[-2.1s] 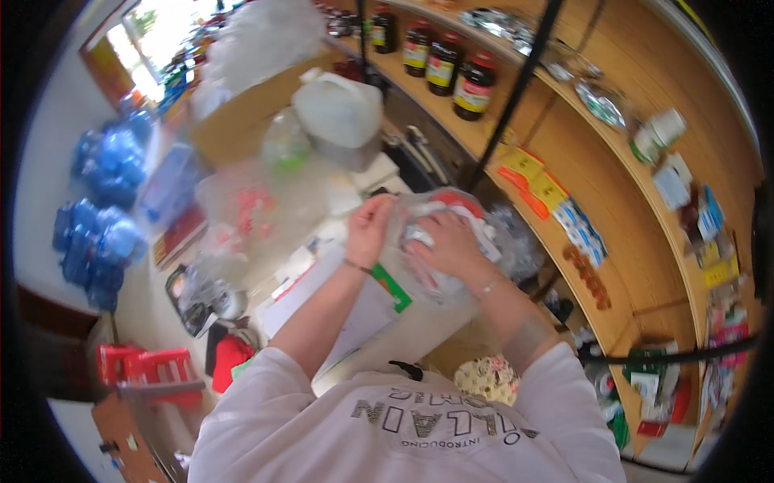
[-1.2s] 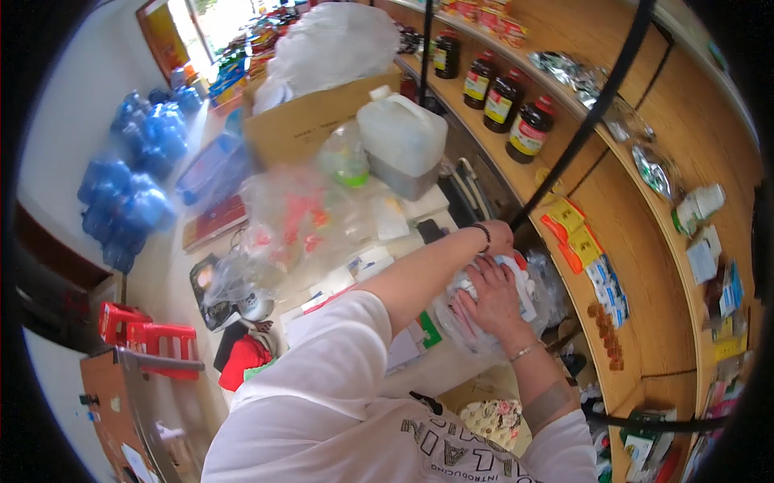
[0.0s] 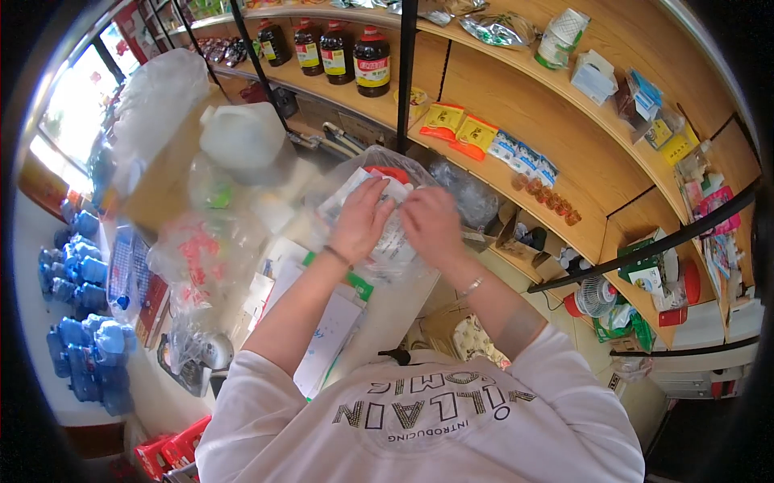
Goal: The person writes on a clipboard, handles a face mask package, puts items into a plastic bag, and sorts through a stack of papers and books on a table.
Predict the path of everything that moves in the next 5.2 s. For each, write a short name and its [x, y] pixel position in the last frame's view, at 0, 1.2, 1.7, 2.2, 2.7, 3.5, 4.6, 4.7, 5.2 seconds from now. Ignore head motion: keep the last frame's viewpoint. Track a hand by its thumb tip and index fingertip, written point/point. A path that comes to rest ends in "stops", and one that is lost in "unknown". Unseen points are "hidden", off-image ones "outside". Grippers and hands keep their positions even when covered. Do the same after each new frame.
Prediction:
clear plastic bag of packets: [377, 215] [375, 218] [375, 222] [387, 185] [399, 209] stops
left hand: [394, 209]/[390, 184] [413, 229]/[394, 177] [410, 220]/[392, 186] [409, 228]/[402, 186] [410, 218]/[405, 193] [527, 404]/[531, 390] [526, 329]/[520, 316] stops
right hand: [398, 218]/[405, 196] [387, 152]/[390, 153] [381, 148]/[379, 151] [451, 247]/[453, 237] [508, 394]/[511, 393] [547, 446]/[544, 448] [548, 318]/[548, 314] [546, 316]/[546, 312] [519, 306]/[522, 302]

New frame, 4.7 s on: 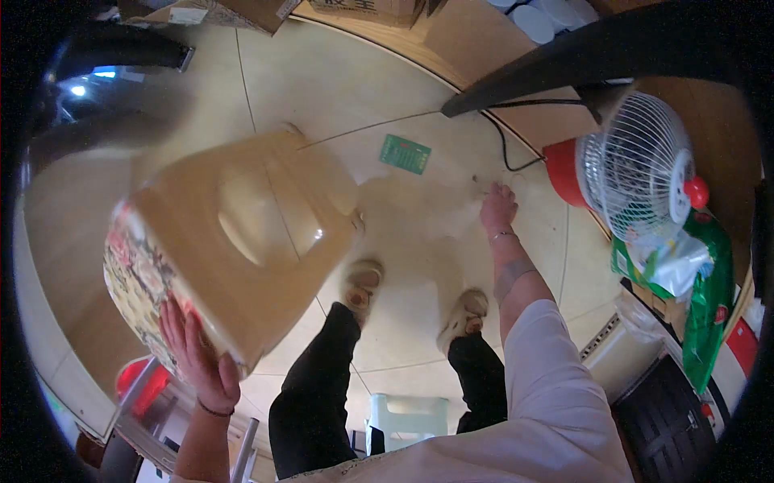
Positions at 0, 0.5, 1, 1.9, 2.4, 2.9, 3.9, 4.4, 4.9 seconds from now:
small green card: [405, 153] [398, 158] [401, 166] [451, 459] hidden hidden hidden hidden hidden
left hand: [223, 357]/[186, 309] [220, 358]/[183, 313] [218, 357]/[182, 315] [155, 286]/[113, 234] unknown
right hand: [486, 200]/[490, 190] [407, 167]/[418, 156] [399, 186]/[420, 176] outside unknown

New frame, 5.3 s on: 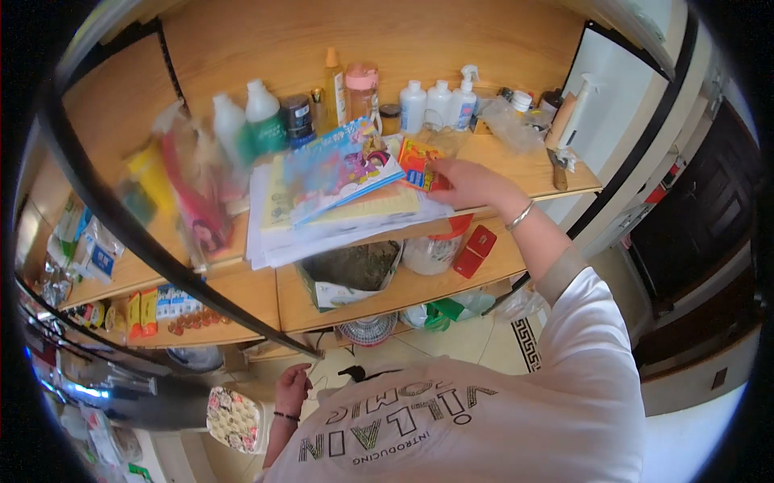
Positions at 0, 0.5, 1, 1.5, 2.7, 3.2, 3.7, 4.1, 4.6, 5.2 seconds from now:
orange packet with white back: [423, 165] [436, 161] [441, 154] [516, 164] [517, 182] [517, 182] [517, 182] [517, 182] hidden hidden
stack of papers on a clipboard: [342, 205] [342, 205] [342, 205] [342, 205] [335, 203] [340, 229] [339, 231] [344, 241] [343, 238] [377, 352]
blue cartoon pony book: [342, 168] [342, 168] [342, 168] [342, 168] [334, 178] [331, 210] [336, 211] [341, 221] [344, 226] [376, 334]
left hand: [303, 372]/[310, 368] [315, 372]/[321, 365] [321, 364]/[327, 360] [305, 358]/[312, 355] [294, 254]/[300, 251] [331, 261]/[330, 257] [339, 249]/[337, 251] [337, 261]/[342, 261] [357, 273]/[356, 270] [404, 394]/[392, 381]
right hand: [438, 187]/[438, 172] [457, 179]/[457, 171] [451, 179]/[447, 168] [540, 165]/[552, 160] [367, 165]/[380, 148] [377, 206]/[390, 193] [345, 196]/[364, 158] [333, 195]/[350, 172] [339, 205]/[337, 177] [380, 329]/[368, 277]

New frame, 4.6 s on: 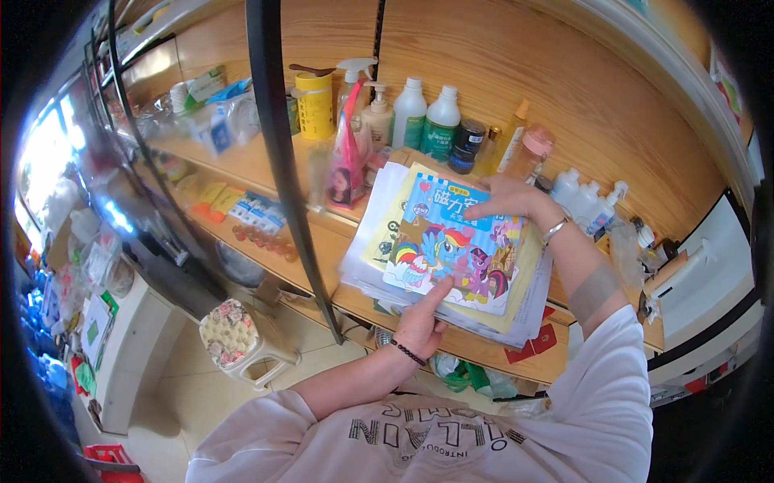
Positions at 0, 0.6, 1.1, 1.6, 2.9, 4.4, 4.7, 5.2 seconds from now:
stack of papers on a clipboard: [447, 250] [417, 347] [263, 409] [138, 422] [107, 348] stops
blue cartoon pony book: [455, 242] [425, 338] [250, 407] [128, 421] [99, 345] stops
left hand: [448, 283]/[445, 280] [413, 400]/[409, 385] [246, 464]/[250, 449] [132, 446]/[136, 443] [100, 352]/[109, 352] [84, 345]/[88, 349] [85, 352]/[86, 356] [83, 367]/[81, 366]
right hand: [469, 222]/[474, 200] [443, 335]/[458, 290] [235, 409]/[241, 377] [109, 413]/[111, 393] [85, 342]/[81, 333] [86, 329]/[84, 316] [92, 330]/[94, 314] [91, 329]/[92, 315]

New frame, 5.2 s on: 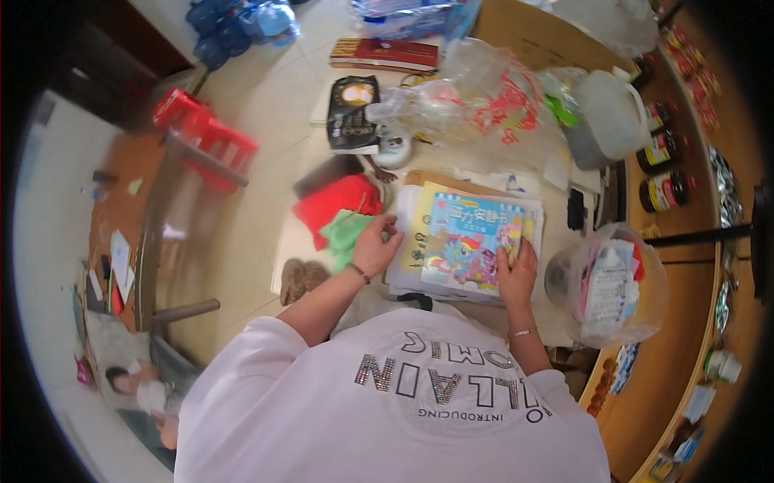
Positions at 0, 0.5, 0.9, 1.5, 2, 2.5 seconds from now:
left hand: [398, 234]/[391, 217] [164, 235]/[145, 237] [139, 273]/[122, 284] [162, 261]/[143, 262] [255, 241]/[243, 213] [351, 285]/[359, 270]
right hand: [498, 252]/[523, 238] [501, 265]/[527, 248] [502, 272]/[527, 253] [508, 272]/[532, 256] [517, 287]/[537, 272] [502, 303]/[515, 284]

